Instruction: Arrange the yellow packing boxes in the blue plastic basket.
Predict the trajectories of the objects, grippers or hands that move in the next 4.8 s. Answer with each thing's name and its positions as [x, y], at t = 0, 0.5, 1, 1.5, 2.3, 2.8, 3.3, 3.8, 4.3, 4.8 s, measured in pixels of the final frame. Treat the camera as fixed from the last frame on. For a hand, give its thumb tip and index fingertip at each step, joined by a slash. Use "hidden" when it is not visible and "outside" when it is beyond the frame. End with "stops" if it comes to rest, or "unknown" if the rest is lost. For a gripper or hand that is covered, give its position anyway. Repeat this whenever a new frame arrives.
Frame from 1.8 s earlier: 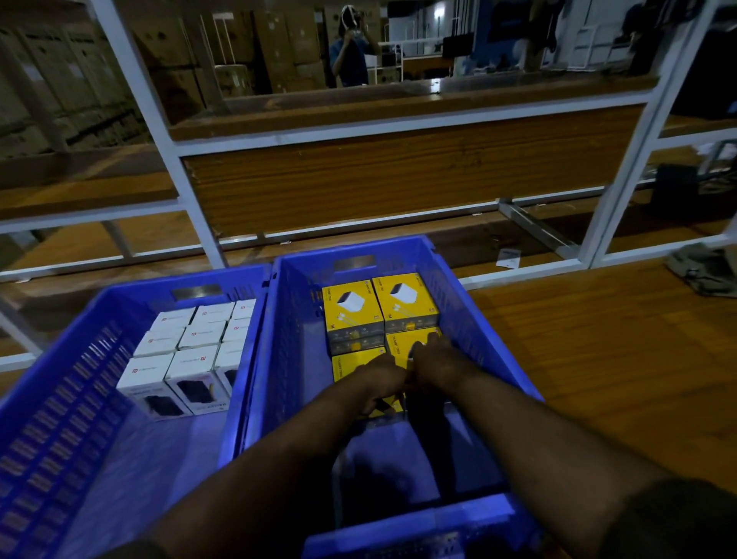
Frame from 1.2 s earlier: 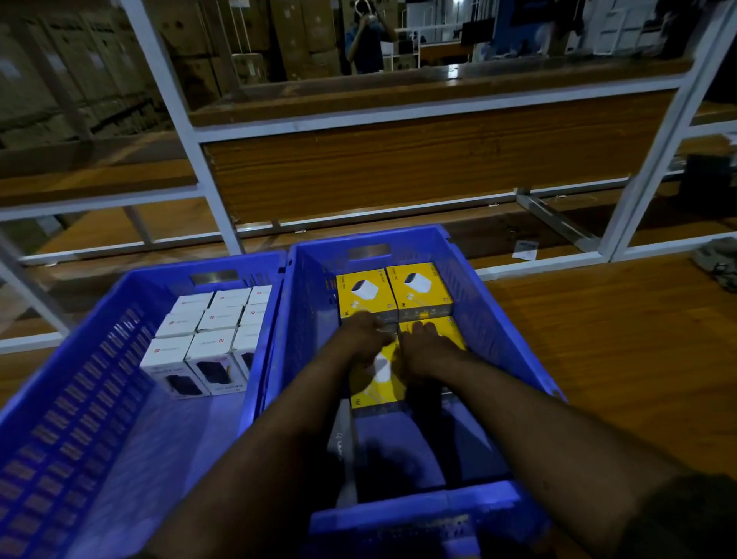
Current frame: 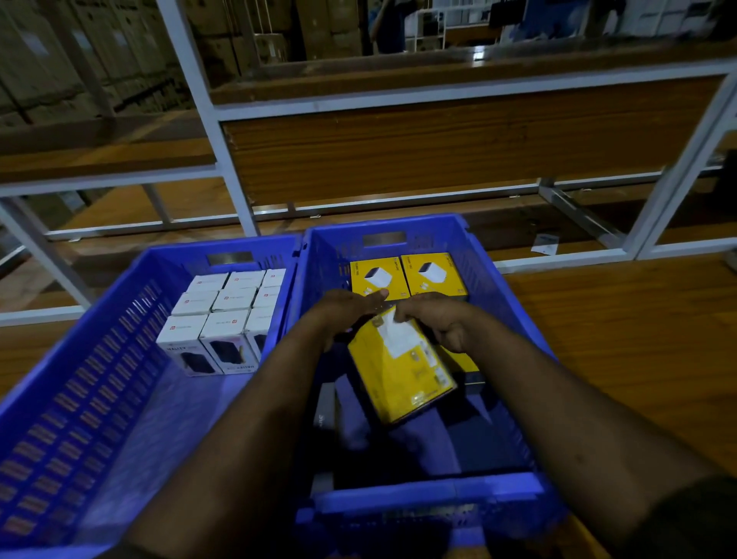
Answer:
yellow charger box: [400, 365] [403, 326] [406, 321] [398, 300] [385, 342] [385, 349] [378, 355] [396, 358] stops
yellow charger box: [325, 436] [325, 436] [325, 436] [325, 436] [325, 436] [325, 436] [325, 436] [317, 442] [347, 444] [395, 358]
left hand: [386, 291]/[374, 315] [385, 296]/[385, 307] [408, 267]/[414, 293] [376, 291]/[391, 293] [383, 330]/[349, 318] [388, 339]/[364, 350] [354, 314]/[355, 315] [347, 282]/[351, 273] [362, 298]/[364, 300] [390, 288]/[374, 315]
right hand: [395, 316]/[394, 317] [410, 284]/[405, 292] [400, 258]/[413, 274] [431, 265]/[428, 272] [385, 378]/[405, 365] [407, 366]/[418, 320] [372, 359]/[377, 333] [315, 415]/[325, 389] [327, 414]/[334, 408] [410, 309]/[398, 302]

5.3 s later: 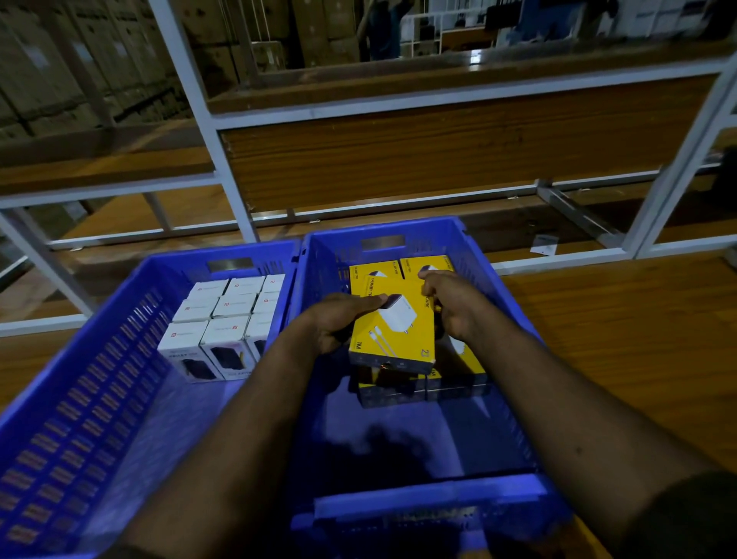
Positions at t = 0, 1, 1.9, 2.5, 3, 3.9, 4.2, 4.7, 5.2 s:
yellow charger box: [394, 326] [395, 294] [387, 280] [432, 317] [446, 335] [446, 332] [447, 331] [449, 330] [455, 329]
left hand: [387, 299]/[389, 309] [370, 284]/[393, 304] [383, 297]/[402, 310] [416, 323]/[413, 321] [428, 342]/[421, 345] [393, 307]/[370, 311] [373, 300]/[366, 304] [370, 300]/[354, 300] [393, 297]/[365, 277]
right hand: [424, 292]/[412, 276] [399, 259]/[405, 265] [405, 255]/[392, 273] [456, 272]/[454, 276] [458, 269]/[457, 276] [435, 369]/[436, 310] [436, 363]/[435, 311] [416, 374]/[428, 303] [403, 299]/[419, 295]

